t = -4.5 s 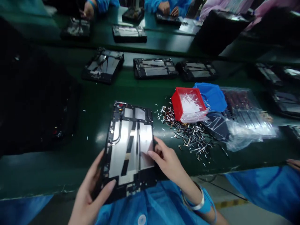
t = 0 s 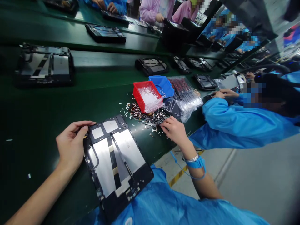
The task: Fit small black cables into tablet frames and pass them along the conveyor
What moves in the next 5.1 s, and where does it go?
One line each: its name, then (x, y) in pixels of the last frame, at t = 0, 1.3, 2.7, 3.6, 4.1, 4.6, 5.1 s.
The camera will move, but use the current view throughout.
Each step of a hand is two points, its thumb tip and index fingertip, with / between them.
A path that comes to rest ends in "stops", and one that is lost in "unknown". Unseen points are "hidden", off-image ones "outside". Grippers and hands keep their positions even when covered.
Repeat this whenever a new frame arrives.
small black cable: (160, 125) (123, 121) (124, 120) (85, 161) (89, 159) (93, 154) (91, 156)
left hand: (90, 126)/(92, 123) (128, 123)/(133, 124) (127, 128)/(128, 126) (76, 197)/(89, 177) (86, 194)/(93, 173) (92, 195)/(95, 172) (92, 196)/(100, 173)
right hand: (163, 125)/(161, 128) (126, 120)/(123, 122) (128, 116)/(123, 121) (88, 165)/(89, 163) (91, 152)/(96, 151) (93, 147)/(95, 143) (91, 151)/(94, 148)

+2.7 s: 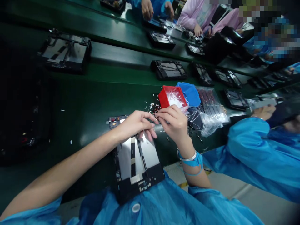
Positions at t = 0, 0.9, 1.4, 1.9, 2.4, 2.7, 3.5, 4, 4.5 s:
black tablet frame with silver panels: (136, 157) (136, 157) (136, 157) (136, 157) (136, 157) (136, 157) (136, 157) (115, 146) (99, 59)
small black cable: (156, 119) (115, 144) (118, 143) (120, 140) (119, 141) (119, 140) (120, 138) (120, 138) hidden
left hand: (158, 126)/(157, 125) (102, 170)/(113, 158) (110, 171)/(117, 156) (114, 174)/(119, 156) (114, 175)/(121, 158) (115, 174)/(121, 158) (119, 155)/(122, 141) (103, 181)/(89, 155) (85, 56)/(80, 54)
right hand: (159, 115)/(153, 118) (116, 148)/(116, 146) (119, 137)/(123, 138) (120, 134)/(122, 131) (119, 137)/(122, 135) (119, 137)/(122, 137) (129, 126)/(129, 124) (137, 145)/(139, 140) (153, 130)/(147, 126)

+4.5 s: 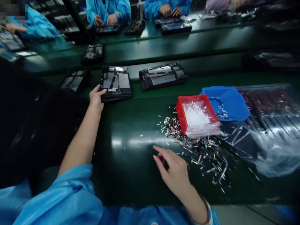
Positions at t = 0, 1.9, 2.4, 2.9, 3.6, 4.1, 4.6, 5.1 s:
black tablet frame with silver panels: (116, 83) (95, 81) stops
black tablet frame with silver panels: (163, 75) (160, 78) hidden hidden (139, 182) stops
small black cable: hidden hidden hidden (202, 155) (200, 158) (151, 154) (153, 149) (151, 151)
left hand: (105, 84)/(104, 83) (143, 75)/(139, 74) unknown
right hand: (158, 155)/(152, 148) (158, 156)/(152, 157) (156, 156)/(153, 158) (205, 159)/(198, 155) (204, 151)/(197, 150) (154, 153)/(152, 154) (160, 147)/(157, 149) (151, 152)/(148, 152)

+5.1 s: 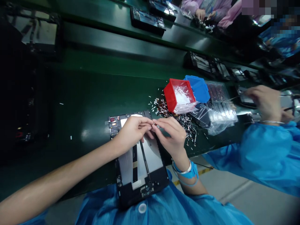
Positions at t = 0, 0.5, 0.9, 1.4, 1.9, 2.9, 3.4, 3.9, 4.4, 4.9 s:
black tablet frame with silver panels: (138, 158) (138, 158) (138, 158) (138, 158) (138, 158) (138, 158) (138, 158) (138, 158) (138, 158) (132, 156)
small black cable: (153, 124) (154, 120) (155, 124) (119, 149) (119, 149) (120, 143) (121, 141) (121, 140) (121, 136) (116, 139)
left hand: (152, 128)/(158, 127) (149, 124)/(153, 124) (153, 127)/(155, 130) (100, 173)/(107, 160) (106, 174)/(115, 162) (116, 180)/(123, 158) (116, 181)/(124, 160) (118, 177)/(122, 157) (121, 161)/(123, 145) (116, 192)/(113, 169)
right hand: (155, 124)/(152, 124) (189, 101)/(184, 99) (160, 121)/(155, 124) (120, 154)/(118, 145) (121, 150)/(119, 149) (124, 143)/(123, 145) (123, 140)/(123, 142) (123, 138)/(123, 141) (123, 134)/(122, 136) (151, 150)/(152, 142)

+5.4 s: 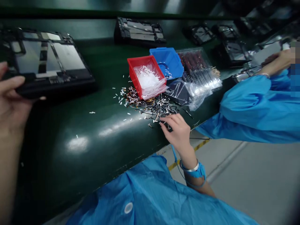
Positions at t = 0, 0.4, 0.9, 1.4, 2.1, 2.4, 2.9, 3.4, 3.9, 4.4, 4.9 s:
black tablet frame with silver panels: (63, 119) (31, 88) outside stops
black tablet frame with silver panels: (140, 31) (140, 31) (140, 31) (140, 31) (140, 31) (140, 31) (140, 31) (109, 35) (29, 92) (101, 140) (101, 140)
small black cable: (159, 121) (172, 106) (107, 124) (106, 124) (106, 120) (106, 113) (122, 95) (130, 101) (125, 106) (69, 151) (44, 154)
right hand: (162, 121)/(158, 120) (170, 105)/(168, 108) (113, 117)/(115, 115) (116, 117)/(112, 121) (120, 109)/(117, 112) (128, 102)/(119, 98) (130, 99)/(123, 96) (136, 102)/(127, 101) (130, 104)/(124, 103) (82, 139)/(84, 132) (58, 150)/(61, 146)

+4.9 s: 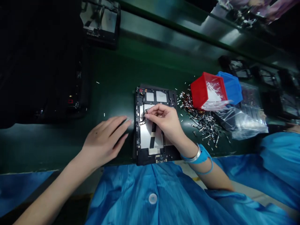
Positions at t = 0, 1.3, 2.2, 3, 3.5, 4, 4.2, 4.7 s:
black tablet frame with silver panels: (157, 125) (157, 125) (157, 125) (157, 125) (135, 96) (137, 28) (131, 29) (131, 29)
small black cable: hidden hidden hidden hidden hidden (202, 120) (214, 117) (195, 115)
left hand: (124, 133)/(132, 123) (140, 139)/(144, 125) (146, 138)/(146, 124) (137, 133)/(140, 114) (134, 108)/(129, 93) (147, 29)/(139, 26) (165, 62)/(157, 52) (203, 116)/(193, 119)
right hand: (144, 116)/(146, 114) (148, 113)/(147, 114) (147, 110)/(146, 111) (177, 122)/(177, 119) (195, 118)/(184, 113) (206, 119)/(202, 122) (216, 117)/(211, 119) (199, 116)/(190, 116)

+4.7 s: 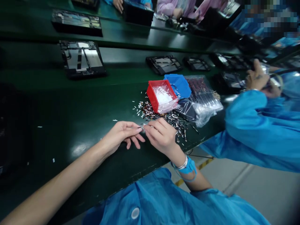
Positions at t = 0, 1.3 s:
small black cable: (142, 128) (139, 119)
left hand: (146, 129)/(142, 132) (134, 127)/(142, 120)
right hand: (146, 127)/(142, 129) (140, 119)/(138, 121)

